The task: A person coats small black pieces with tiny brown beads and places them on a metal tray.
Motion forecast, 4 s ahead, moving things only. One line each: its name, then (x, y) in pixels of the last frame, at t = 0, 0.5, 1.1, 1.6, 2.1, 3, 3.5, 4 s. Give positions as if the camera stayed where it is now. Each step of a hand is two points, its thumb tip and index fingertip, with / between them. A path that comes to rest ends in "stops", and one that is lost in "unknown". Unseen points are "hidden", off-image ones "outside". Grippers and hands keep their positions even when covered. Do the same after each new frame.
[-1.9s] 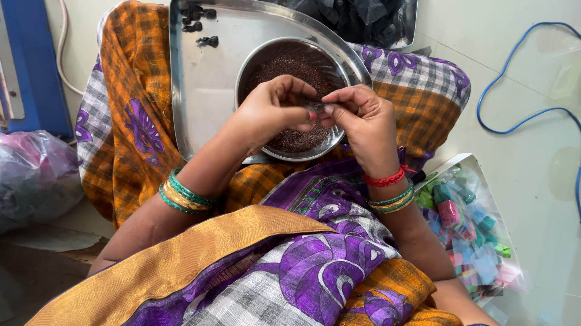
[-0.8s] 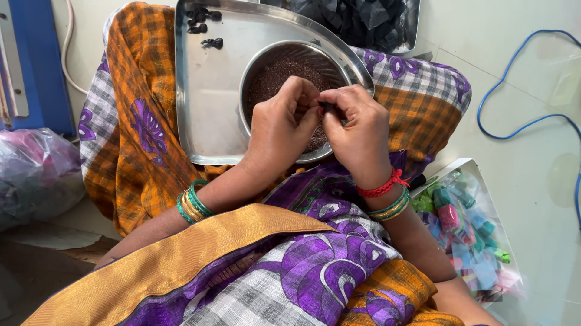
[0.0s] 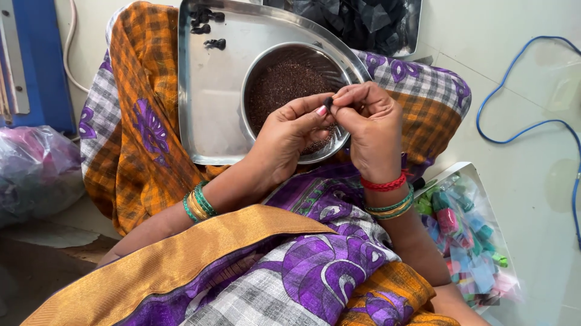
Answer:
small black mesh bead pouch: (330, 102) (320, 95) (322, 99) (324, 117) (332, 120) (335, 121) (330, 124) (339, 134)
left hand: (321, 109)/(331, 96) (313, 103)/(320, 92) (316, 104)/(323, 99) (323, 120)/(317, 118) (328, 125)/(328, 118) (326, 126)/(326, 123) (328, 130)/(324, 127) (331, 139)/(338, 132)
right hand: (336, 107)/(344, 101) (329, 100)/(341, 97) (346, 114)/(349, 92) (331, 120)/(329, 108) (333, 117)/(336, 110) (357, 103)/(338, 115) (334, 115)/(339, 117) (347, 117)/(334, 139)

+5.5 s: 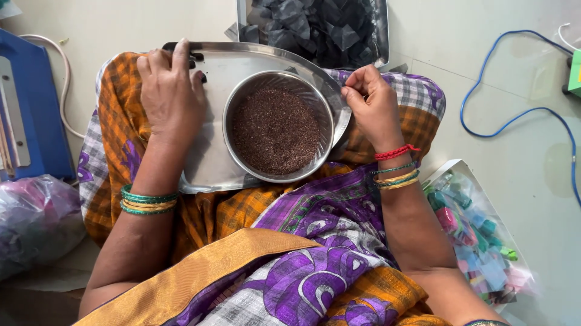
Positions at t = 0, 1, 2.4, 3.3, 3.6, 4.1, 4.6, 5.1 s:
small black mesh bead pouch: hidden (292, 115) (282, 116) (286, 132) (297, 126) (296, 119) (293, 122) (299, 121)
left hand: (197, 75)/(179, 43) (292, 101)/(281, 109) (281, 114)/(287, 111) (278, 129)/(286, 124) (288, 125)/(280, 106) (278, 119)/(281, 112) (280, 119)/(283, 114) (292, 123)/(291, 117)
right hand: (344, 88)/(349, 85) (312, 119)/(307, 105) (293, 111)/(281, 107) (291, 125)/(288, 118) (302, 113)/(305, 106) (315, 116)/(301, 105) (304, 122)/(300, 114) (303, 123)/(305, 113)

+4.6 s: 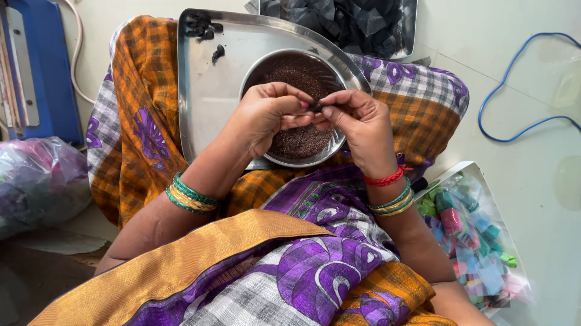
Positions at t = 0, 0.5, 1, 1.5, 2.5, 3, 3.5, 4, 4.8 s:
small black mesh bead pouch: (315, 107) (322, 107) (323, 110) (318, 107) (308, 94) (307, 92) (317, 118) (323, 126) (328, 131)
left hand: (302, 103)/(305, 98) (315, 108)/(316, 101) (316, 114)/(312, 90) (307, 105)/(283, 80) (308, 103)/(319, 85) (302, 98)/(311, 95) (316, 124)/(313, 124) (320, 131)/(317, 127) (324, 137)/(328, 132)
right hand: (327, 108)/(324, 99) (326, 109)/(329, 99) (327, 112)/(316, 100) (327, 105)/(322, 101) (321, 100)/(325, 97) (333, 113)/(330, 113) (327, 114)/(324, 111) (325, 113)/(335, 122) (335, 127)/(337, 126)

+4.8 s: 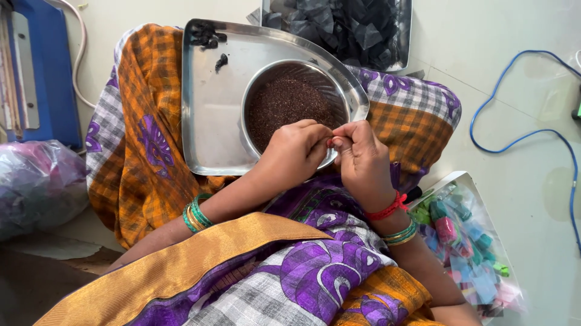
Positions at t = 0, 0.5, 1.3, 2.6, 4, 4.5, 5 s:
small black mesh bead pouch: (330, 139) (336, 143) hidden (231, 47) stops
small black mesh bead pouch: hidden hidden hidden (299, 95) (305, 110) (307, 111) (309, 124)
left hand: (327, 144)/(330, 140) (329, 152)/(332, 144) (272, 82)/(265, 83) (297, 91)/(303, 86) (303, 115)/(316, 105) (302, 113)/(315, 104) (298, 123)/(313, 117)
right hand: (337, 135)/(339, 134) (339, 133)/(332, 145) (360, 76)/(353, 92) (307, 156)/(303, 146) (324, 104)/(309, 97) (329, 102)/(311, 96) (332, 107)/(329, 102)

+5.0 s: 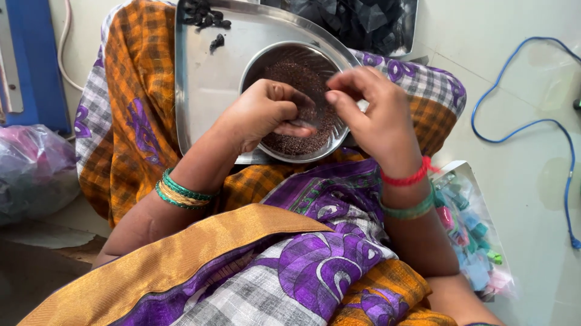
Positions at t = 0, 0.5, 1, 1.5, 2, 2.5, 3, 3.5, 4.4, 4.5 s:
small black mesh bead pouch: (307, 112) (312, 112) (318, 105) (313, 109) (316, 111) (324, 105) (323, 103) (321, 99) (309, 87) (306, 86)
left hand: (295, 111)/(311, 105) (299, 113)/(309, 101) (302, 101)/(305, 92) (300, 104)/(304, 97) (310, 120)/(314, 88) (317, 109)/(316, 102) (315, 108)/(304, 76) (314, 106)/(316, 91) (307, 96)/(317, 83) (304, 93)/(316, 86)
right hand: (332, 95)/(330, 89) (321, 103)/(323, 96) (334, 98)/(329, 91) (324, 112)/(319, 96) (326, 104)/(325, 99) (325, 107)/(325, 95) (322, 106)/(318, 91) (332, 100)/(334, 93) (320, 99)/(321, 93) (319, 109)/(316, 98)

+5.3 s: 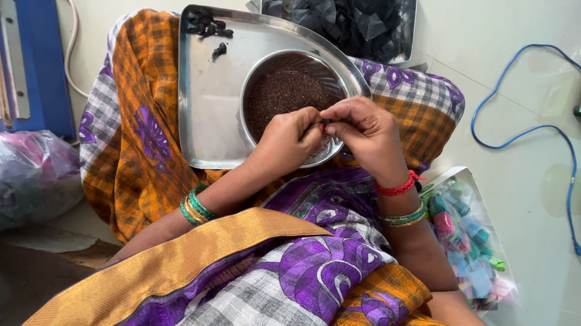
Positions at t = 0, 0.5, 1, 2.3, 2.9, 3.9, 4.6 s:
small black mesh bead pouch: (325, 122) (330, 117) (326, 111) (332, 119) (327, 121) (321, 122) (334, 133)
left hand: (321, 128)/(316, 130) (322, 128)/(321, 120) (321, 120)/(315, 118) (323, 130)/(321, 124) (323, 123)/(322, 130) (319, 124)/(317, 131) (329, 137)/(329, 133)
right hand: (330, 127)/(328, 118) (343, 107)/(343, 113) (328, 119)/(328, 104) (355, 103)/(343, 133) (329, 118)/(332, 118) (329, 126)/(328, 112) (338, 115)/(338, 133)

